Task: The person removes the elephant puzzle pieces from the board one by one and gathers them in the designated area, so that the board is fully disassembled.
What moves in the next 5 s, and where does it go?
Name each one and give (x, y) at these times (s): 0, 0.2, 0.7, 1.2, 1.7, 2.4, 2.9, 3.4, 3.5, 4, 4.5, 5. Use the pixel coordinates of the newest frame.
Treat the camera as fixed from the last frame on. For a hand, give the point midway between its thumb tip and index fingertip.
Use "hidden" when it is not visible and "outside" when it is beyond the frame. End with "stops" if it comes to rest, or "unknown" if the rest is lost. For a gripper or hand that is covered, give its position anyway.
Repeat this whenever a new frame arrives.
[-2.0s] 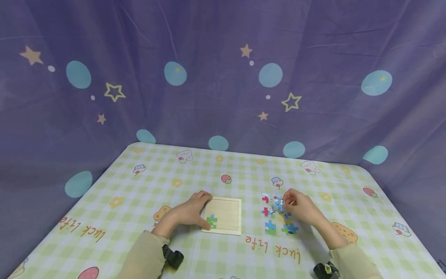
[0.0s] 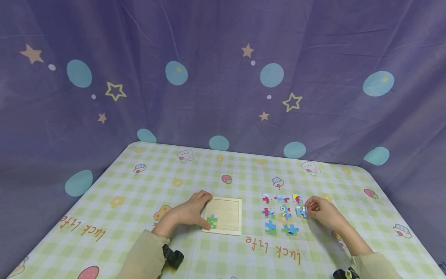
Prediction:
right hand: (301, 210) (301, 210) (299, 210) (299, 211) (299, 208) (281, 199) (265, 199) (250, 202) (248, 203) (236, 205) (225, 208) (215, 214)

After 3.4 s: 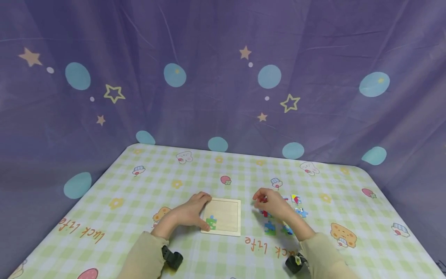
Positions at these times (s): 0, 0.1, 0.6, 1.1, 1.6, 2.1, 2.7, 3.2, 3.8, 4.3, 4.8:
green corner puzzle piece: (211, 222) (211, 222) (211, 222) (211, 222) (211, 222) (211, 222) (210, 223) (210, 222) (211, 221) (213, 221) (219, 219)
right hand: (249, 203) (247, 203) (235, 206) (224, 209) (214, 215) (207, 221) (207, 222) (207, 222) (207, 221) (210, 217) (216, 215)

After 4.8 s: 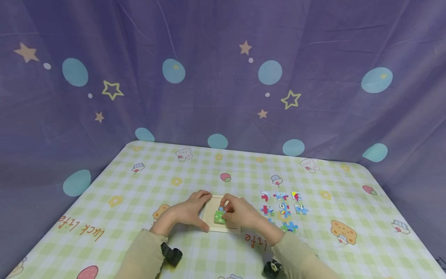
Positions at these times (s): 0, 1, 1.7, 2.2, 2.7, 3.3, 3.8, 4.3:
green corner puzzle piece: (220, 216) (242, 210) (255, 210) (264, 211) (273, 212) (286, 216) (297, 219) (304, 222)
right hand: (216, 212) (239, 206) (251, 207) (260, 207) (269, 207) (282, 209) (292, 213) (298, 216)

